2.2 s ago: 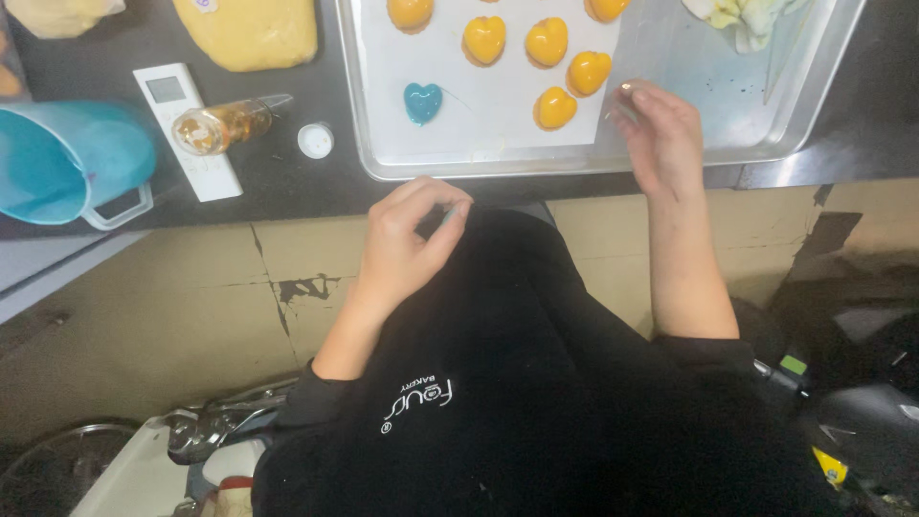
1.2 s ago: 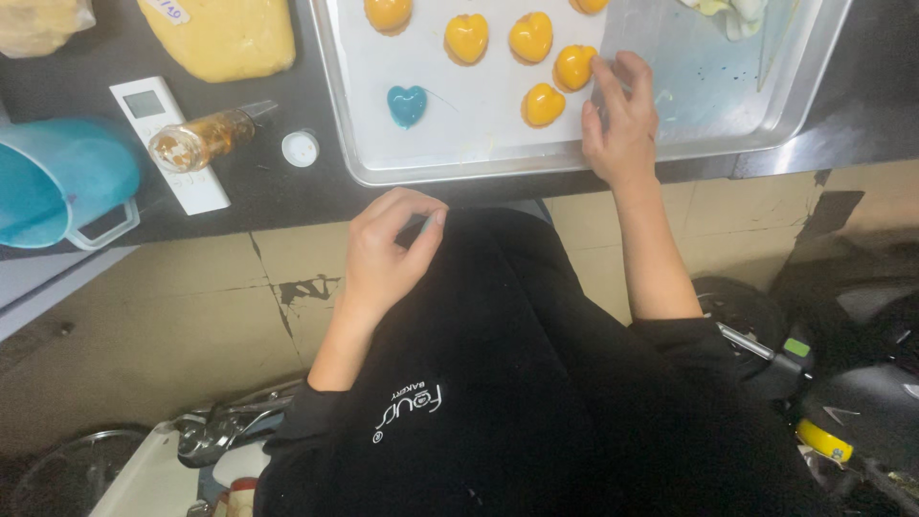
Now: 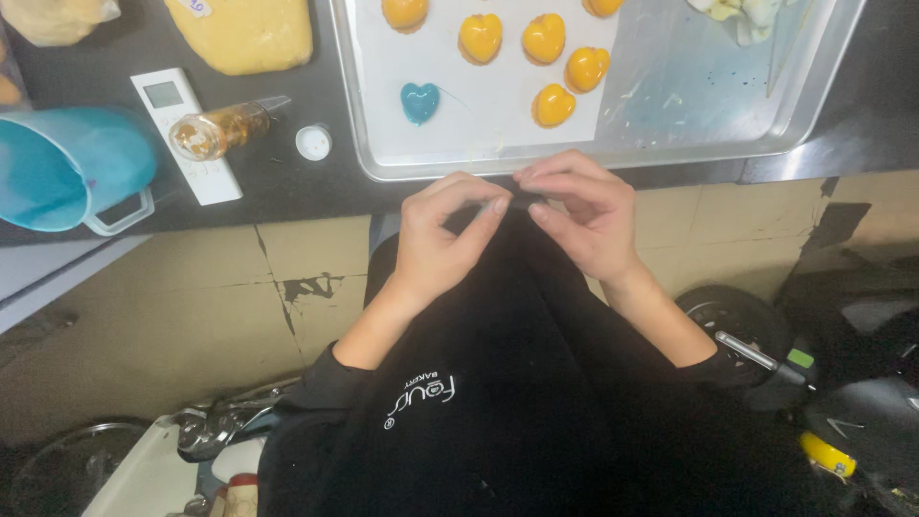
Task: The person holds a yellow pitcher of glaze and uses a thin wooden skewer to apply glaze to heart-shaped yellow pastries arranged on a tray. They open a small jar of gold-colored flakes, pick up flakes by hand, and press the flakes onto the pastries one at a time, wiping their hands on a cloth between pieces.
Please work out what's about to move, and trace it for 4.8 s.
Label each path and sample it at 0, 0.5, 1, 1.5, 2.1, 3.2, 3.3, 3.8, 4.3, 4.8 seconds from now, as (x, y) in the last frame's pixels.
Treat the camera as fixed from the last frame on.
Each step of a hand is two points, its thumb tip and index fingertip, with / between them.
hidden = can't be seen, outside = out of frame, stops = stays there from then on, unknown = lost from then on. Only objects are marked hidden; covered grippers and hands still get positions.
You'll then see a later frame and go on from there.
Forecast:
thin wooden skewer: (774, 49) (774, 49) (774, 49) (774, 49) (774, 49) (749, 40) (747, 40) (725, 76) (809, 142) (808, 351)
small gold leaf flake: (510, 198) (512, 193) (512, 193) (507, 190) (495, 180) hidden hidden hidden (541, 189) (605, 244)
left hand: (499, 203)/(500, 196) (503, 200)/(501, 193) (501, 196)/(509, 193) (494, 196)/(505, 187) (487, 192)/(492, 179) (503, 182)/(505, 172) (502, 182)/(503, 172) (504, 182)/(506, 174) (531, 197)/(538, 190) (584, 256)/(600, 243)
right hand: (538, 207)/(532, 186) (519, 199)/(522, 187) (525, 201)/(523, 194) (519, 195)/(518, 182) (567, 165)/(568, 157) (749, 49)/(753, 39) (746, 53)/(747, 43) (722, 96)/(711, 98) (800, 173)/(806, 154) (827, 382)/(834, 338)

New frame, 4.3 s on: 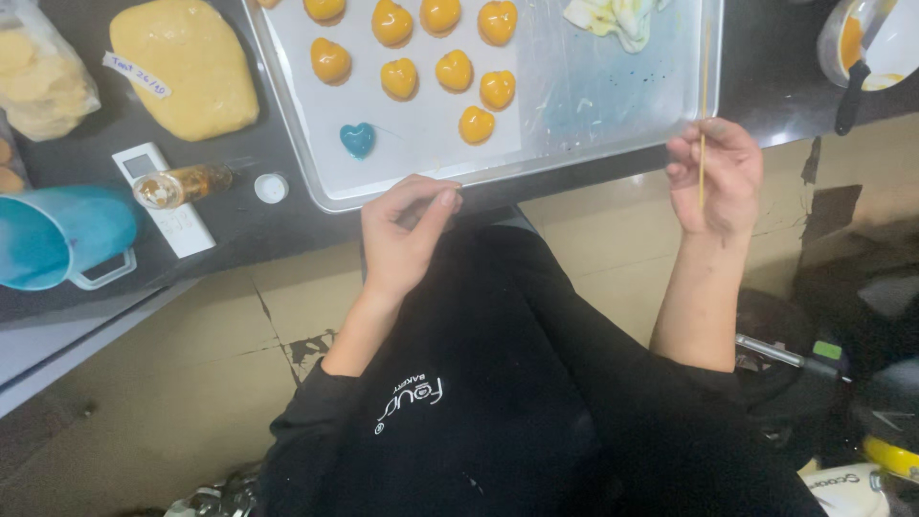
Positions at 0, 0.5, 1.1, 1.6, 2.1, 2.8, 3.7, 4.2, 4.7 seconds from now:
thin wooden skewer: (704, 115) (651, 280) (576, 327) (571, 330) (605, 278) (601, 210) (600, 207) (594, 208) (590, 241)
small gold leaf flake: (458, 188) (498, 215) (486, 220) (485, 213) (484, 212) (479, 226) stops
left hand: (449, 195)/(456, 190) (482, 228)/(496, 216) (476, 233)/(489, 215) (473, 228)/(484, 211) (463, 227)/(481, 214) (463, 233)/(481, 228) stops
right hand: (704, 143)/(704, 125) (693, 292)/(696, 253) (585, 299)/(632, 302) (571, 298)/(610, 309) (646, 295)/(660, 243) (667, 198)/(652, 183) (663, 192)/(646, 180) (659, 193)/(644, 178) (647, 231)/(639, 212)

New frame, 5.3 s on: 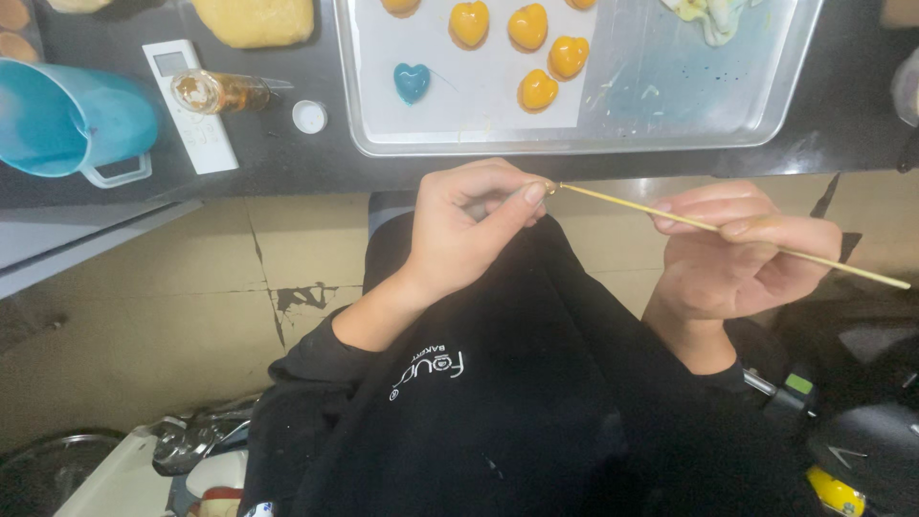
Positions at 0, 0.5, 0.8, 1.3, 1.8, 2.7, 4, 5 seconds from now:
thin wooden skewer: (734, 234) (731, 204) (727, 202) (727, 191) (735, 190) (733, 196) (610, 31) (613, 29)
small gold leaf flake: (553, 188) (556, 186) (554, 185) (556, 184) (558, 185) (556, 193) (445, 159) (444, 153)
left hand: (537, 192)/(549, 190) (530, 192)/(552, 188) (529, 188)/(551, 184) (531, 185)/(553, 186) (531, 185)/(553, 186) (527, 192)/(548, 191) (423, 166)/(443, 163) (422, 158)/(440, 154)
right hand: (729, 271)/(744, 221) (754, 215)/(739, 193) (747, 216)/(731, 191) (752, 200)/(735, 181) (766, 195)/(742, 178) (771, 194)/(742, 184) (627, 31)/(615, 31) (634, 27)/(624, 25)

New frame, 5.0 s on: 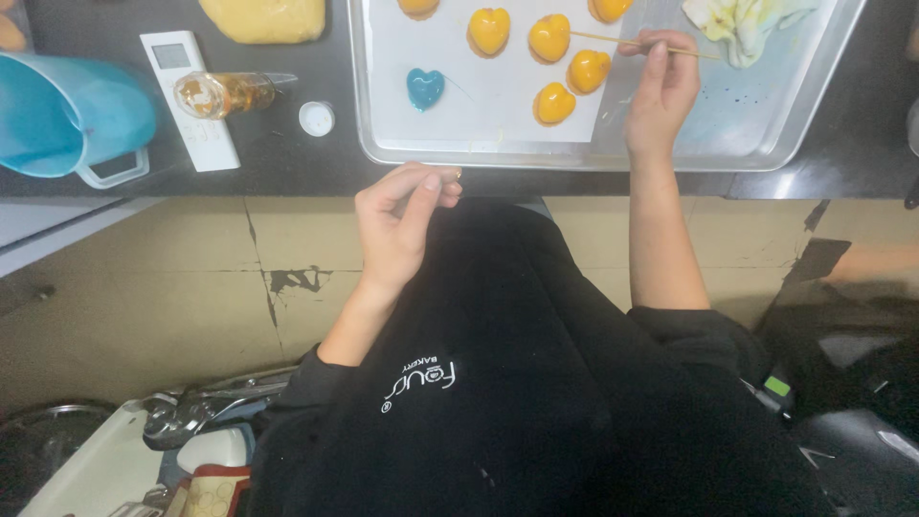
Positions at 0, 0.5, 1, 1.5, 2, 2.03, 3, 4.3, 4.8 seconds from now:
thin wooden skewer: (636, 45) (639, 39) (620, 39) (641, 49) (623, 29) stops
small gold leaf flake: (458, 172) (454, 170) hidden hidden hidden hidden (426, 171) stops
left hand: (435, 177)/(454, 173) (431, 175)/(449, 172) (400, 159)/(420, 157) (400, 119)/(423, 121) (397, 160)/(419, 157) (397, 162)/(419, 159) (404, 177)/(424, 171) stops
right hand: (658, 46)/(647, 41) (670, 36)/(654, 36) (655, 29)/(634, 30) (656, 8)/(637, 4) (657, 17)/(642, 18) (656, 18)/(641, 19) (659, 18)/(647, 21) (651, 18)/(638, 22) (647, 18)/(634, 23)

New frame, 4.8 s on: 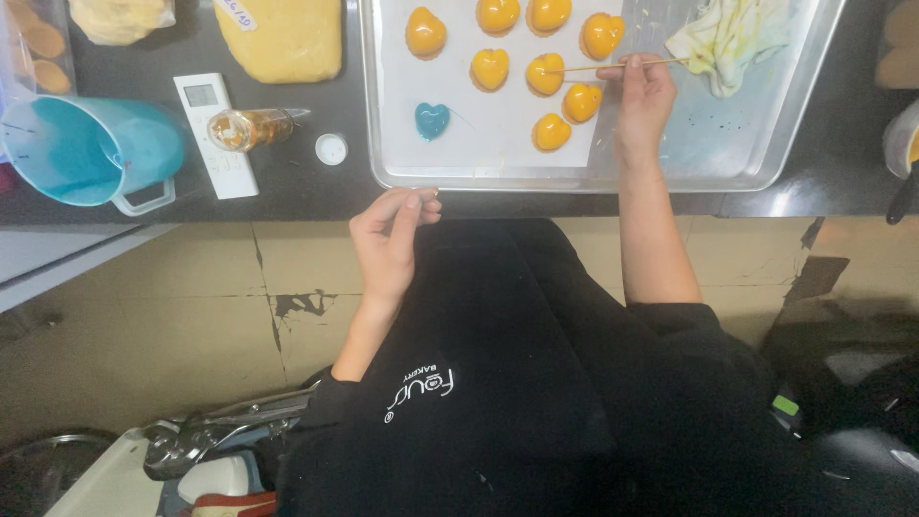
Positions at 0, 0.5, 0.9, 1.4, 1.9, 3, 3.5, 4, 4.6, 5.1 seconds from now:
thin wooden skewer: (615, 65) (633, 60) (615, 196) (618, 221) (619, 218) (621, 223) (648, 190) (584, 55) (566, 53) (566, 55)
small gold leaf flake: (435, 191) (440, 184) (476, 186) (481, 201) (481, 205) (484, 205) (522, 173) (497, 57) stops
left hand: (416, 195)/(434, 191) (420, 196)/(440, 187) (430, 213)/(474, 189) (430, 232)/(481, 201) (432, 233)/(484, 206) (437, 240)/(487, 206) (433, 233)/(479, 199) (397, 236)/(426, 213) (384, 243)/(410, 228) (383, 243)/(409, 229)
right hand: (635, 54)/(623, 59) (664, 54)/(652, 56) (644, 196)/(638, 189) (648, 228)/(644, 215) (649, 223)/(643, 212) (648, 229)/(642, 218) (679, 192)/(668, 182) (604, 54)/(599, 48) (572, 53)/(568, 55) (570, 53)/(568, 55)

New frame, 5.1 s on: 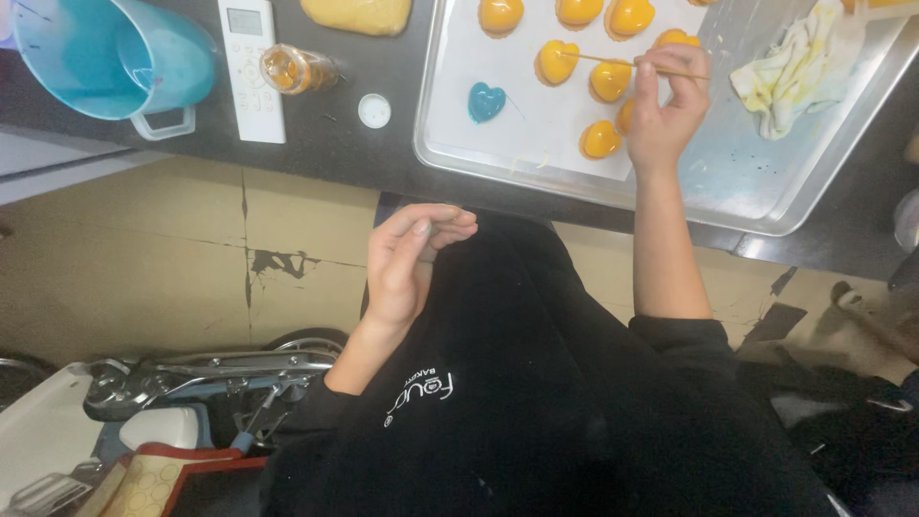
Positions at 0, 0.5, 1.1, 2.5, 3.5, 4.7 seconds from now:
thin wooden skewer: (636, 65) (632, 62) (632, 61) (634, 63) (633, 60) (763, 144)
left hand: (424, 223)/(452, 212) (422, 221)/(450, 212) (422, 218)/(450, 209) (425, 217)/(452, 208) (424, 215)/(451, 205) (632, 185)/(646, 165)
right hand: (641, 64)/(639, 65) (634, 62)/(633, 62) (633, 59)/(633, 61) (637, 58)/(639, 63) (635, 57)/(637, 60) (777, 189)/(777, 165)

